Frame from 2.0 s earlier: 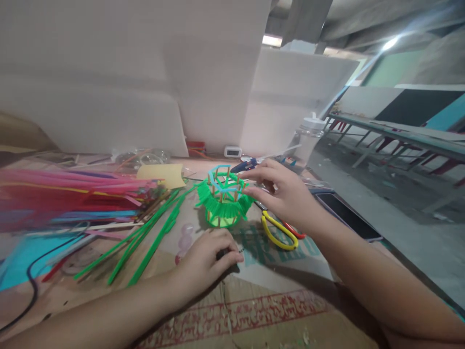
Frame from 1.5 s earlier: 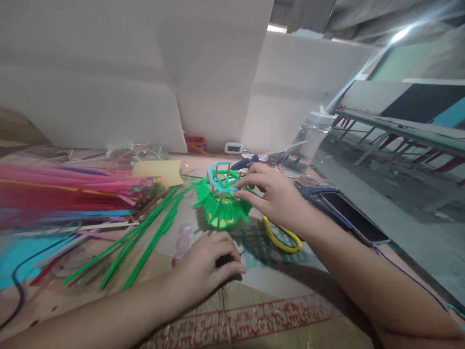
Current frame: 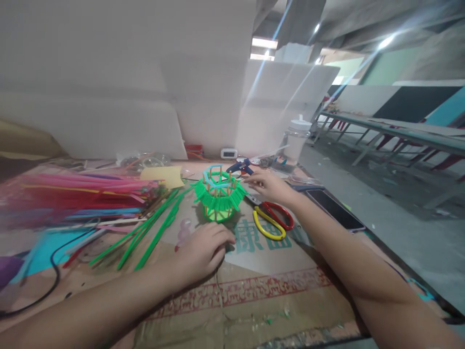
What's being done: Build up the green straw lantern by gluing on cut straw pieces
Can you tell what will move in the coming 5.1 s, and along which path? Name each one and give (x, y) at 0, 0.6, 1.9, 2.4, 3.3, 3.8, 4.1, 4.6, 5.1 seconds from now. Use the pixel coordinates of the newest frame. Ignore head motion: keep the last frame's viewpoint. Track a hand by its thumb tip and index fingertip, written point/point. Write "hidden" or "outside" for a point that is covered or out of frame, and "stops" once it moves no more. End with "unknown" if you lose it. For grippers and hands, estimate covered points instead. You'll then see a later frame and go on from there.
green straw lantern: (219, 196) (215, 189) (209, 189) stops
left hand: (222, 244)/(233, 246) (216, 224)/(216, 218) (232, 221)/(233, 217) (201, 211)/(201, 217) (194, 166)/(199, 166) (194, 167)/(196, 168) (197, 170)/(195, 171) (198, 170)/(202, 170) (196, 177)/(200, 179)
right hand: (250, 184)/(243, 184) (239, 202)/(238, 204) (238, 207)/(238, 211) (227, 180)/(224, 184) (216, 174)/(211, 177) (215, 175)/(210, 178) stops

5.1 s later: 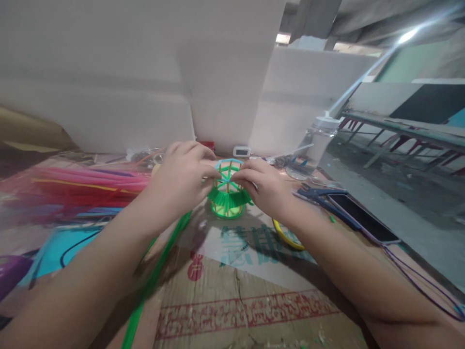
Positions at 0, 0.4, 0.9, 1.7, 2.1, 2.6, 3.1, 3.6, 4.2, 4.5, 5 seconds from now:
long light blue straw: hidden hidden hidden hidden (260, 173) (261, 180) (255, 166) (244, 177) (238, 177) stops
left hand: (216, 178)/(220, 180) (221, 175)/(221, 175) (224, 177)/(222, 174) (208, 162)/(211, 161) (216, 175)/(216, 169) (211, 194)/(213, 165) unknown
right hand: (235, 178)/(230, 182) (235, 177)/(229, 182) (236, 176)/(232, 181) (243, 172)/(237, 176) (259, 165)/(256, 169) (253, 167)/(254, 172) (259, 165)/(250, 165) (247, 174)/(244, 178) (243, 172)/(235, 177) (247, 173)/(240, 179) (247, 174)/(241, 180)

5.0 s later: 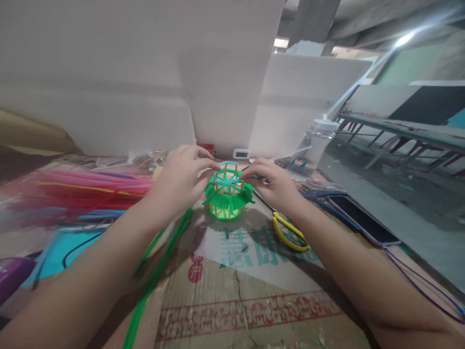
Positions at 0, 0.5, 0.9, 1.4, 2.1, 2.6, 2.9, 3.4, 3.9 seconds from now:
left hand: (213, 171)/(220, 170) (211, 172)/(217, 172) (217, 177)/(223, 176) (218, 183)/(220, 184) (229, 182)/(230, 180) stops

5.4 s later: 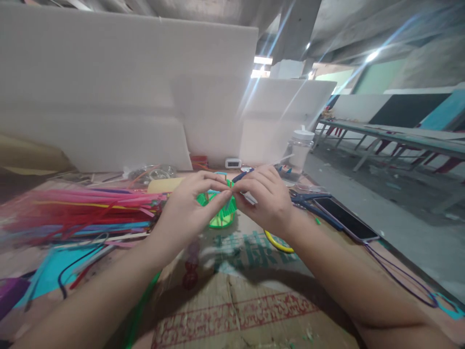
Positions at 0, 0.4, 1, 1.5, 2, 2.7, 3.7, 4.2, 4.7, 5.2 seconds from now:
red and yellow scissors: (276, 238) (276, 238) (272, 219) (282, 234) (272, 234) (277, 234) (271, 225) stops
blue hot glue gun: (245, 174) (245, 174) (245, 174) (245, 174) (245, 174) (245, 174) (245, 174) (245, 171) (246, 168) (241, 146)
long light blue straw: hidden (238, 179) (228, 164) (238, 168) (263, 203) (251, 192) (239, 202) stops
short light blue straw piece: hidden hidden hidden hidden hidden hidden (207, 174) (201, 175) (205, 175) (211, 184)
left hand: (231, 192)/(231, 195) (217, 187)/(215, 192) (207, 172)/(205, 181) (220, 175)/(218, 186) (238, 199)/(237, 204) (240, 205)/(241, 200) (204, 177)/(205, 177) (197, 175)/(199, 174) (201, 175)/(201, 180) (207, 179)/(208, 182)
right hand: (236, 188)/(234, 192) (270, 177)/(269, 177) (279, 224)/(269, 206) (262, 235)/(263, 215) (257, 240)/(253, 224) (263, 239)/(255, 223) (269, 225)/(266, 213) (256, 185)/(260, 173) (250, 181)/(252, 180) (259, 173)/(261, 177)

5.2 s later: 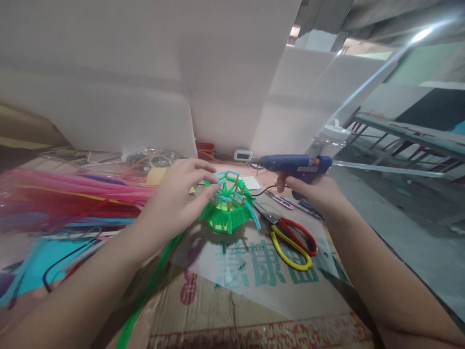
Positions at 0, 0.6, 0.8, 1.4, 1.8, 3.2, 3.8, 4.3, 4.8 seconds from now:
blue hot glue gun: (296, 169) (269, 195) (269, 195) (270, 195) (270, 195) (285, 186) (291, 171) (261, 175) (261, 179)
short light blue straw piece: (222, 190) (228, 193) (228, 193) (229, 195) (228, 195) (228, 194) (224, 187) (219, 180) (224, 186)
left hand: (218, 185)/(217, 186) (221, 191)/(222, 192) (223, 191)/(222, 194) (223, 193)/(223, 197) (224, 194)/(222, 198) (223, 193)/(223, 197) (218, 185)/(219, 186) (209, 178)/(206, 179) (218, 187)/(213, 192)
right hand: (281, 179)/(280, 183) (269, 204)/(276, 210) (267, 206)/(275, 208) (265, 206)/(270, 207) (266, 205)/(273, 208) (281, 193)/(285, 204) (280, 179)/(276, 185) (257, 180)/(260, 183) (290, 173)/(289, 177)

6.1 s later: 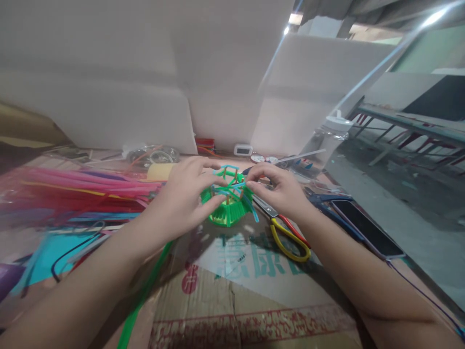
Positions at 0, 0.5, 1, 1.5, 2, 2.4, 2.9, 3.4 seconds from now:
left hand: (225, 194)/(227, 186) (223, 192)/(223, 194) (224, 193)/(224, 195) (224, 193)/(224, 195) (223, 189)/(220, 182) (181, 153)/(180, 162) (218, 180)/(221, 190) (214, 175)/(215, 179)
right hand: (246, 182)/(248, 186) (241, 187)/(241, 190) (241, 188)/(242, 192) (241, 187)/(240, 191) (235, 192)/(232, 186) (256, 174)/(251, 174) (223, 205)/(218, 202) (423, 119)/(381, 147)

